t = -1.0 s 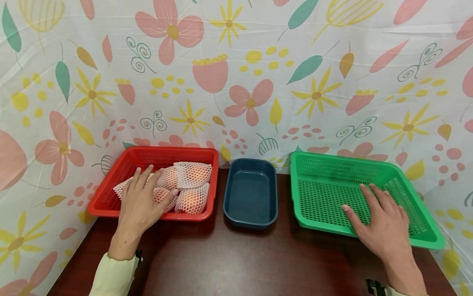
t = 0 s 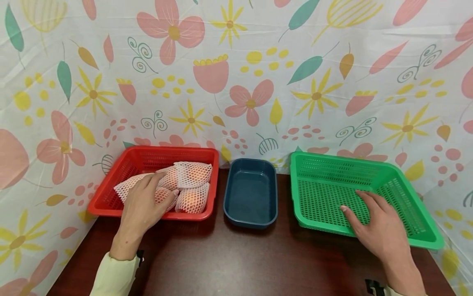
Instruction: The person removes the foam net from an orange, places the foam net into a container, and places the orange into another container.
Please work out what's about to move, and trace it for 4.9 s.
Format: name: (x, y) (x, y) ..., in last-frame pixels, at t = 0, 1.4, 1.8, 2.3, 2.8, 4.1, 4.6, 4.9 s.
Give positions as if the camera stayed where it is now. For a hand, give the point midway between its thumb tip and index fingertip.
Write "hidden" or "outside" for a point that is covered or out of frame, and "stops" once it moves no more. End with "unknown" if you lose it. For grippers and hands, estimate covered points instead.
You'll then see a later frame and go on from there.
left hand: (178, 183) (185, 186) (187, 186) (193, 187) (198, 186) (205, 178) (206, 170) (207, 169)
right hand: (358, 199) (341, 203) (329, 209) (314, 216) (306, 223) (289, 239) (287, 241) (285, 242)

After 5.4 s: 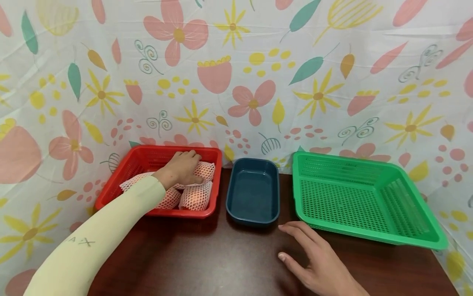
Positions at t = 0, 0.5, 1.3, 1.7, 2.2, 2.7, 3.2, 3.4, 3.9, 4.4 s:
orange: (204, 171) (204, 171) (204, 171) (209, 172) (209, 171) (204, 164) (203, 159) (205, 163) (223, 179) (239, 194)
white foam net: (205, 171) (205, 171) (205, 171) (214, 173) (214, 172) (213, 167) (217, 168) (222, 172) hidden (266, 202)
left hand: (210, 169) (211, 172) (213, 171) (214, 172) (215, 170) (213, 162) (211, 159) (212, 161) (226, 175) (239, 192)

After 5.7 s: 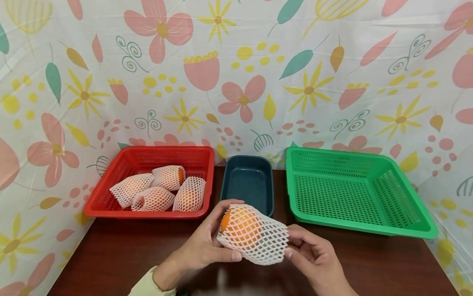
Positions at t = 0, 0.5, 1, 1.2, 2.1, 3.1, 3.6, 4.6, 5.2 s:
orange: (240, 228) (247, 234) (249, 235) (252, 235) (261, 228) (271, 224) (275, 222) (288, 217) (295, 206)
white foam net: (253, 234) (259, 241) (262, 244) (261, 243) (266, 236) (269, 231) (261, 225) (251, 210) (247, 198)
left hand: (248, 224) (253, 232) (257, 234) (259, 234) (265, 226) (259, 222) (251, 216) (242, 203) (236, 192)
right hand: (292, 243) (284, 246) (274, 254) (269, 245) (271, 233) (275, 227) (277, 224) (290, 217) (300, 206)

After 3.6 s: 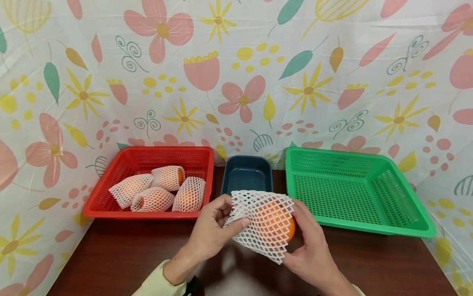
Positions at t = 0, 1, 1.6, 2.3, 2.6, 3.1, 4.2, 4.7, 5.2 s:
orange: (275, 222) (289, 217) (295, 206) (308, 189) (310, 187) (314, 186) (311, 187) (307, 191) (305, 196)
white foam net: (262, 224) (251, 210) (247, 198) (250, 196) (250, 198) (249, 199) (252, 208) stops
left hand: (252, 216) (242, 203) (236, 192) (243, 192) (247, 193) (250, 195) (255, 211) stops
right hand: (277, 224) (290, 217) (300, 205) (314, 186) (316, 185) (319, 185) (314, 187) (312, 193) (312, 197)

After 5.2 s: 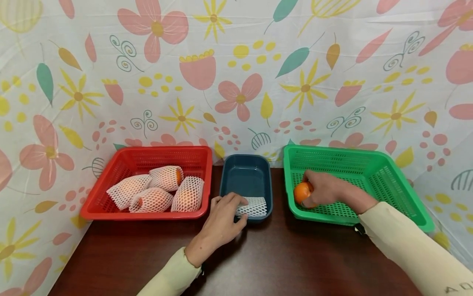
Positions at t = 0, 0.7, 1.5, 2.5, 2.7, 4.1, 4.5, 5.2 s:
white foam net: (253, 206) (251, 205) (250, 206) (243, 204) stops
left hand: (255, 211) (256, 208) (255, 207) (244, 199) (241, 197) (214, 186) (207, 186) (198, 188)
right hand: (311, 195) (310, 199) (310, 199) (312, 192) (312, 190) (308, 182) (301, 190) (294, 198)

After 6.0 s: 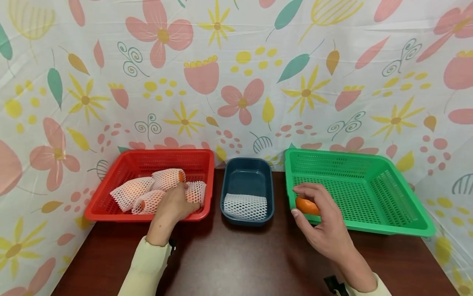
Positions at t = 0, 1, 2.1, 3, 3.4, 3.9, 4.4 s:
orange in white foam net: (194, 194) (192, 194) (187, 186) (203, 193) (217, 200) (232, 210) (245, 222)
left hand: (201, 195) (200, 203) (196, 186) (218, 192) (232, 200) (244, 208) (256, 221)
right hand: (300, 201) (300, 202) (295, 204) (292, 206) (293, 207) (288, 209) (288, 221)

